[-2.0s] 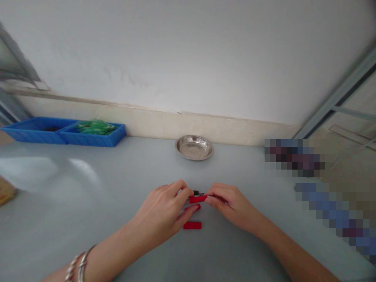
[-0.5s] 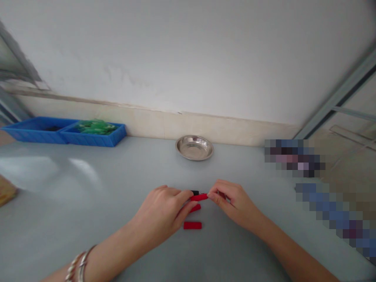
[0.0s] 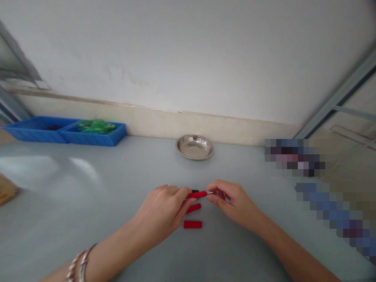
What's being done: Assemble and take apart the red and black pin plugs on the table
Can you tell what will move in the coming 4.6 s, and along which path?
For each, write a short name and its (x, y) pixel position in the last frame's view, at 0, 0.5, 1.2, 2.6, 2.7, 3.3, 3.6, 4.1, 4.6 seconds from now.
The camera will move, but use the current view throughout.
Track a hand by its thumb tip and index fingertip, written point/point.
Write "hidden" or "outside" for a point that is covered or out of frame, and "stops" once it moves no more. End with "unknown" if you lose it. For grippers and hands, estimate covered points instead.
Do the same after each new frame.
red pin plug: (199, 195) (196, 194) (192, 203) stops
small metal tip: hidden hidden (199, 195) (199, 193) (201, 192) (208, 192) stops
left hand: (192, 199)/(187, 204) (191, 198)/(185, 206) (184, 199)/(184, 203) (179, 199)/(181, 199) (180, 198)/(183, 197) (186, 198)/(191, 197) stops
right hand: (207, 195)/(206, 197) (208, 194)/(208, 195) (214, 193)/(208, 195) (216, 194)/(212, 197) (212, 192)/(210, 192) (206, 193)/(208, 203) (207, 194)/(209, 203) stops

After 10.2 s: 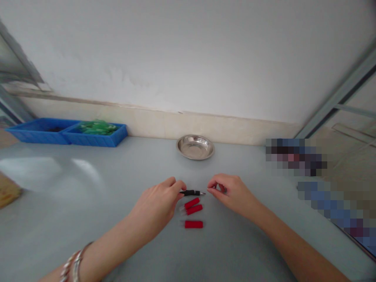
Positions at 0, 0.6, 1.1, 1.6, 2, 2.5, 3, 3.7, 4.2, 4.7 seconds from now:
black pin plug: (188, 193) (188, 197) (188, 198) (188, 199) stops
left hand: (177, 193)/(183, 192) (178, 198)/(185, 197) (178, 201)/(184, 201) (177, 201)/(185, 202) (176, 201)/(186, 201) (185, 195)/(189, 187) (185, 194)/(188, 191) (185, 193)/(186, 193) stops
right hand: (210, 189)/(209, 192) (211, 194)/(208, 197) (209, 198)/(205, 193) (204, 196)/(200, 195) (204, 193)/(202, 194) (204, 190)/(203, 191) (203, 193)/(203, 195) (202, 188)/(205, 199) (203, 190)/(205, 197) (203, 186)/(208, 199)

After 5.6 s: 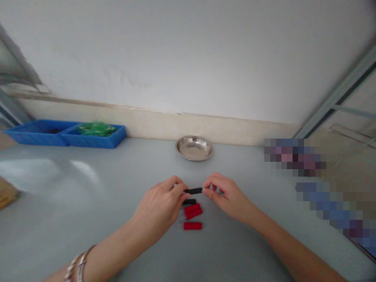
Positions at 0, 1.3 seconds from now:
black pin plug: (194, 191) (186, 187)
left hand: (185, 193)/(187, 195) (178, 189)/(178, 189)
right hand: (203, 189)/(205, 196) (210, 184)/(216, 193)

